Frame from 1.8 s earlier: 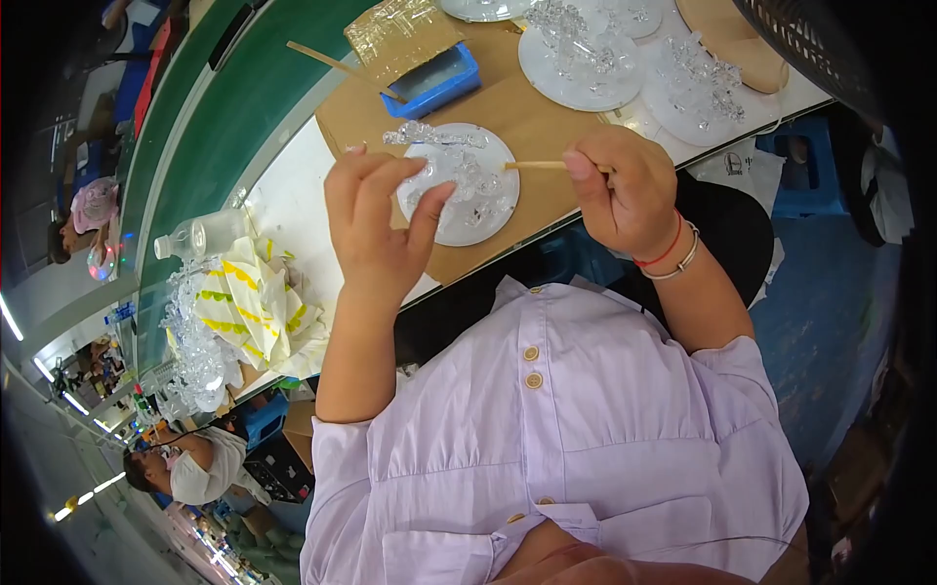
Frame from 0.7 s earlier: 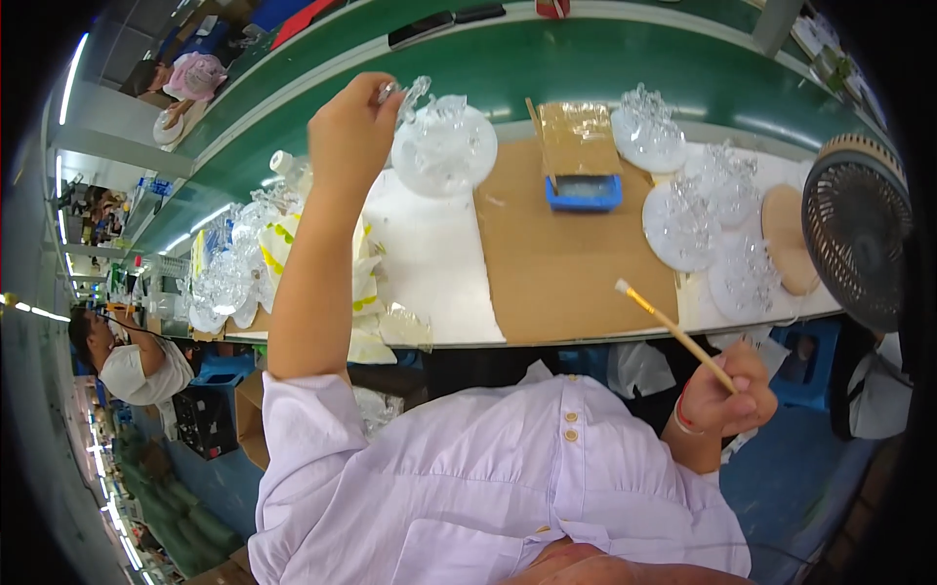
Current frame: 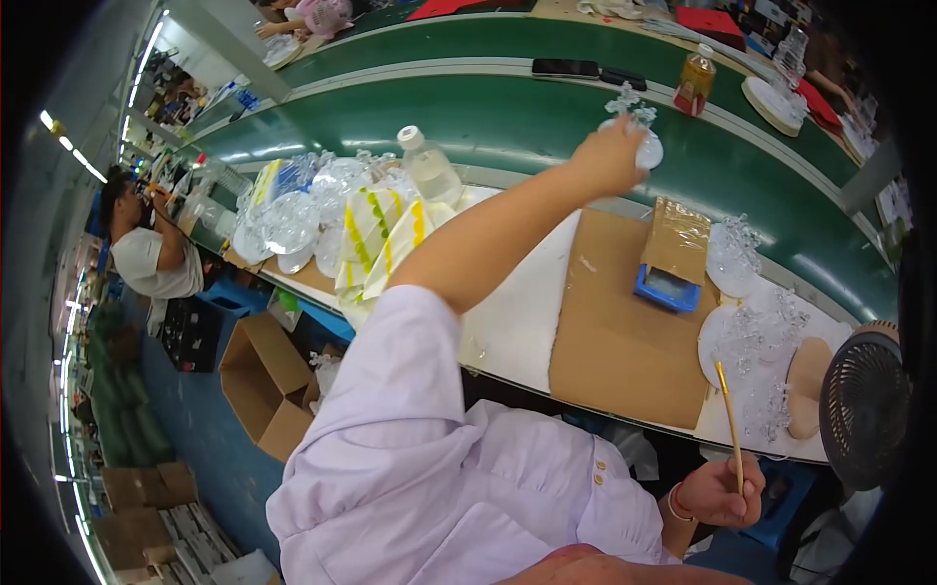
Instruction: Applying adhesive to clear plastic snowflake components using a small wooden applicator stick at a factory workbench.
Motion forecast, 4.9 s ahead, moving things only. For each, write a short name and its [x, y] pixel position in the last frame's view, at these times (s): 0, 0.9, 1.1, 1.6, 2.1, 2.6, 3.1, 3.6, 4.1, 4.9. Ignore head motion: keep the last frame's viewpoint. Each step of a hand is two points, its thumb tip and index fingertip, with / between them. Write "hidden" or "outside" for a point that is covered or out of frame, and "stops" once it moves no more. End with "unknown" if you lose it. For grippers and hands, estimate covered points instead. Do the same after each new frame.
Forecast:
wooden glue brush: [731, 427] [704, 416] [703, 412] [709, 414] [710, 406] [716, 308] [711, 301] [707, 298] [695, 381] [634, 395]
clear plastic ornament on white disc: [635, 137] [770, 245] stops
clear plastic ornament on white disc: [288, 222] [302, 223] [291, 222] [245, 201] [496, 299] [603, 360] [619, 328] [618, 325] [621, 323] [639, 328]
left hand: [642, 175]/[641, 137] [305, 193]/[295, 189] [291, 187]/[285, 188] [246, 192]/[241, 188] [437, 280]/[449, 275] [583, 356]/[583, 342] [608, 321]/[627, 297] [607, 311]/[609, 298] [609, 305]/[610, 293] [602, 302]/[606, 288]
right hand: [734, 514]/[749, 483] [716, 497]/[733, 469] [718, 497]/[735, 466] [720, 498]/[737, 468] [722, 476]/[736, 450] [731, 307]/[734, 309] [724, 297]/[726, 303] [717, 287]/[722, 300] [734, 436]/[735, 421] [629, 434]/[642, 427]

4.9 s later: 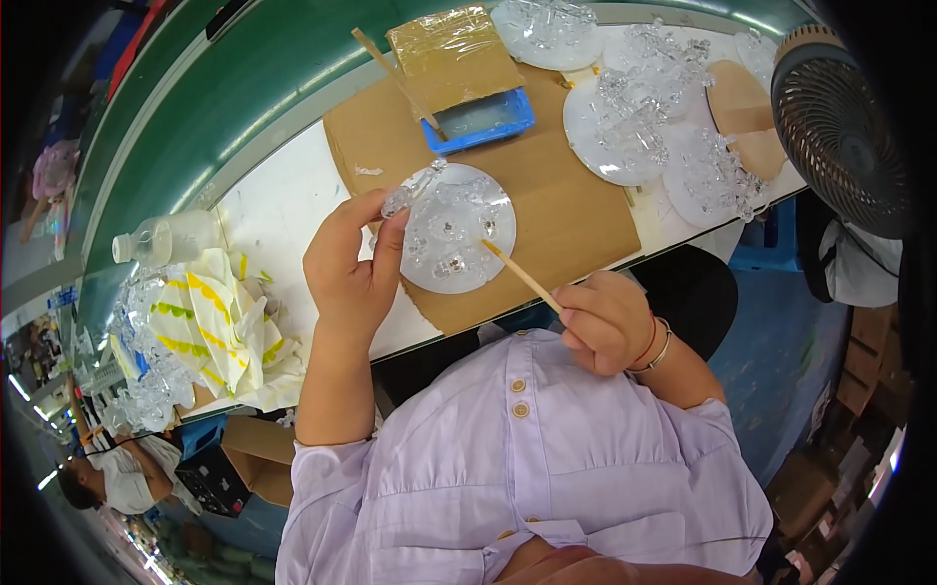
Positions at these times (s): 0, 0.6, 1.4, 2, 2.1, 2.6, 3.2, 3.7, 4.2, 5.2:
wooden glue brush: [530, 282] [502, 262] [479, 265] [477, 288] [487, 275] [508, 227] [542, 132] [528, 114] [653, 184] [496, 226]
clear plastic ornament on white disc: [452, 227] [445, 224] [434, 236] [435, 241] [434, 240] [435, 235] [425, 225] [419, 225] [427, 228] [428, 223]
left hand: [401, 212]/[388, 196] [411, 212]/[399, 192] [433, 205]/[416, 184] [436, 206]/[419, 188] [433, 205]/[416, 187] [434, 203]/[419, 182] [423, 213]/[404, 186] [422, 222]/[399, 196] [415, 208]/[400, 187] [411, 210]/[396, 195]
right hand: [558, 330]/[567, 315] [515, 318]/[524, 305] [512, 269]/[512, 262] [510, 329]/[508, 331] [524, 304]/[519, 304] [559, 241]/[557, 230] [579, 133]/[585, 123] [571, 96]/[571, 98] [791, 246]/[767, 222] [547, 256]/[549, 245]

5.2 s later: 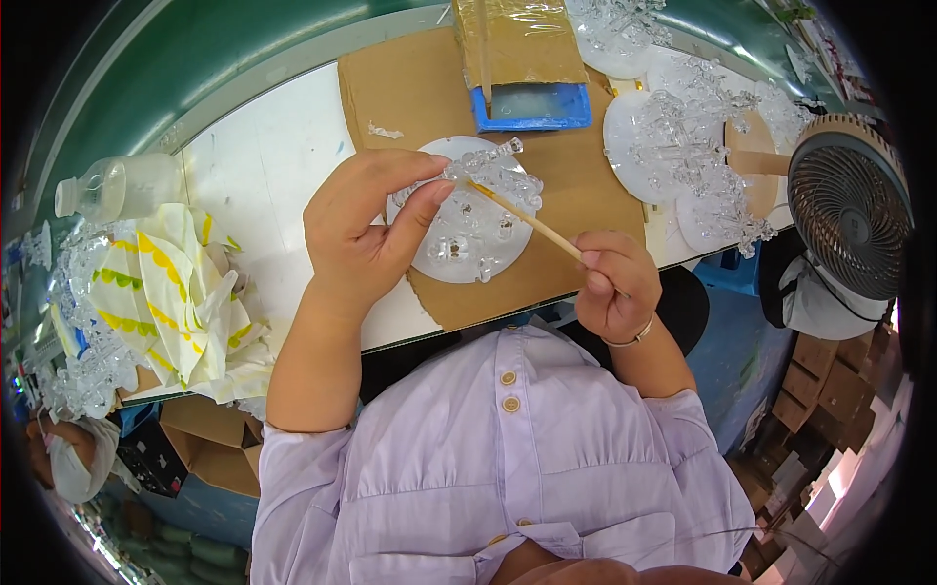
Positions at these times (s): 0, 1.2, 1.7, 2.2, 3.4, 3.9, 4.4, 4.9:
wooden glue brush: [533, 222] [522, 196] [488, 242] [570, 233] [620, 229] [624, 235] [615, 279] [603, 296]
left hand: [446, 188]/[437, 167] [446, 171]/[440, 157] [450, 169]/[444, 158] [446, 172]/[436, 164] [417, 180]/[403, 161] [406, 174]/[387, 156] [407, 172]/[388, 154] [405, 193]/[381, 169]
right hand: [583, 264]/[588, 253] [511, 178]/[534, 174] [480, 302]/[501, 299] [588, 229]/[598, 226] [642, 233]/[643, 226] [643, 235]/[644, 228] [628, 283]/[631, 280] [614, 307]/[620, 305]

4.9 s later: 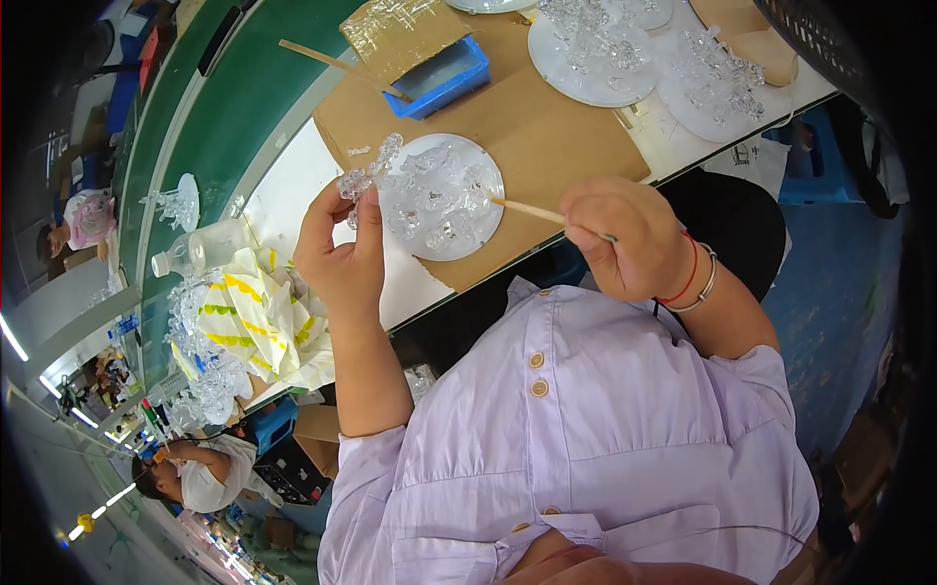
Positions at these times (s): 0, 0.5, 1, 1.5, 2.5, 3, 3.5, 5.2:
wooden glue brush: [550, 216] [553, 228] [600, 195] [617, 189] [610, 199] [608, 205] [610, 208] [617, 205]
clear plastic ornament on white disc: [182, 202] [182, 202] [182, 202] [217, 140] [264, 200] [273, 202] stops
left hand: [371, 191]/[349, 182] [376, 209]/[352, 186] [385, 214]/[349, 182] [182, 139]/[171, 117] [206, 211]/[200, 194] unknown
right hand: [570, 224]/[575, 220] [572, 238]/[577, 232] [656, 208]/[640, 194] [712, 232]/[693, 202] [640, 196]/[641, 190] [624, 211]/[631, 207] [619, 211]/[626, 202] [678, 228]/[666, 200]

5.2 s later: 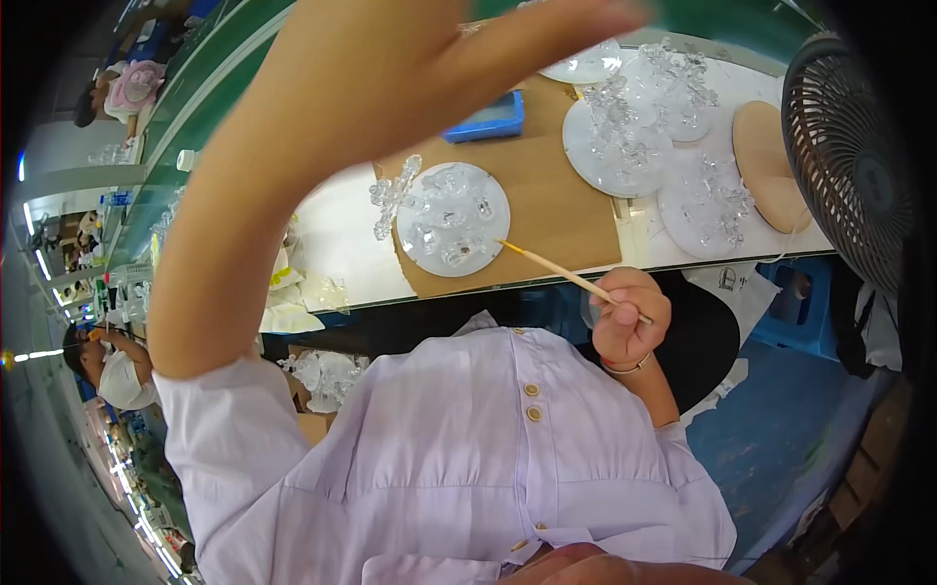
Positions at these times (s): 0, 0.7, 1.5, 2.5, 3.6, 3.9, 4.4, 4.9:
wooden glue brush: [572, 278] [558, 131] [516, 184] [497, 101] [527, 194] [507, 181] [509, 181] [513, 208]
clear plastic ornament on white disc: [447, 218] [435, 215] [431, 207] [416, 198] stops
left hand: [577, 25]/outside [384, 225]/[383, 198] [379, 233]/[373, 197] [371, 226]/[355, 191] [357, 232]/[347, 189] [354, 234]/[344, 190] [351, 228]/[342, 187] [353, 222]/[350, 183]
right hand: [617, 313]/[618, 288] [616, 150]/[625, 135] [529, 187]/[541, 183] [504, 93]/[515, 88] [552, 205]/[562, 197] [526, 190]/[532, 186] [519, 177]/[528, 174] [525, 206]/[532, 206]

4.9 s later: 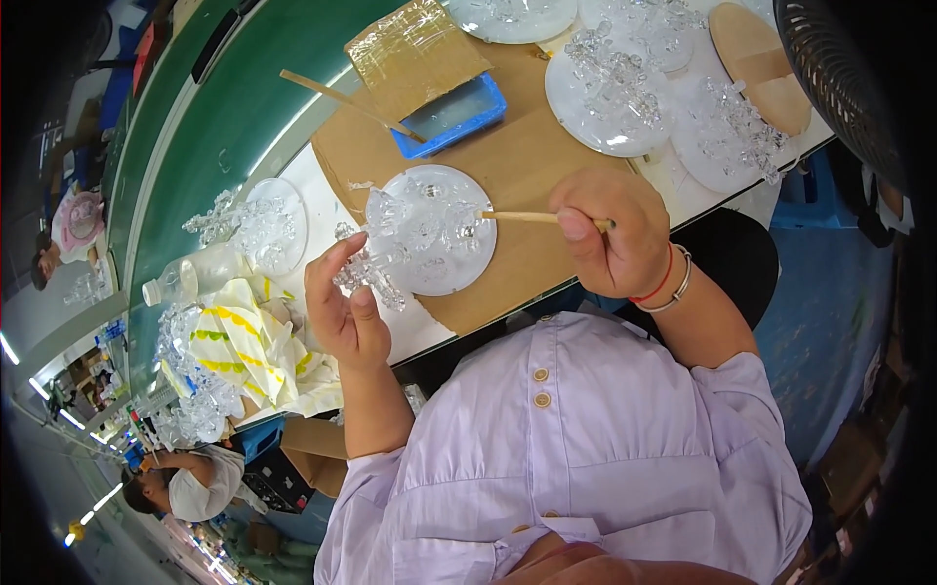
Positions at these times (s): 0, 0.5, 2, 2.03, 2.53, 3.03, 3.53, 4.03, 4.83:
wooden glue brush: [545, 218] [541, 220] [528, 298] [530, 297] [548, 131] [464, 103] [513, 84] [535, 75] [581, 187]
clear plastic ornament on white disc: [426, 233] [426, 235] [438, 254] [438, 256] [427, 240] stops
left hand: [363, 289]/[340, 245] [366, 282]/[344, 244] [424, 299]/[390, 280] [424, 299]/[390, 280] [419, 289]/[370, 265] outside [285, 532]/[328, 544] outside [421, 313]/[396, 268]
right hand: [558, 210]/[566, 208] [562, 214]/[568, 209] [559, 304]/[563, 294] [560, 302]/[564, 292] [690, 139]/[679, 122] [476, 70]/[490, 66] [536, 56]/[547, 55] [547, 46]/[555, 43] [730, 231]/[716, 196]

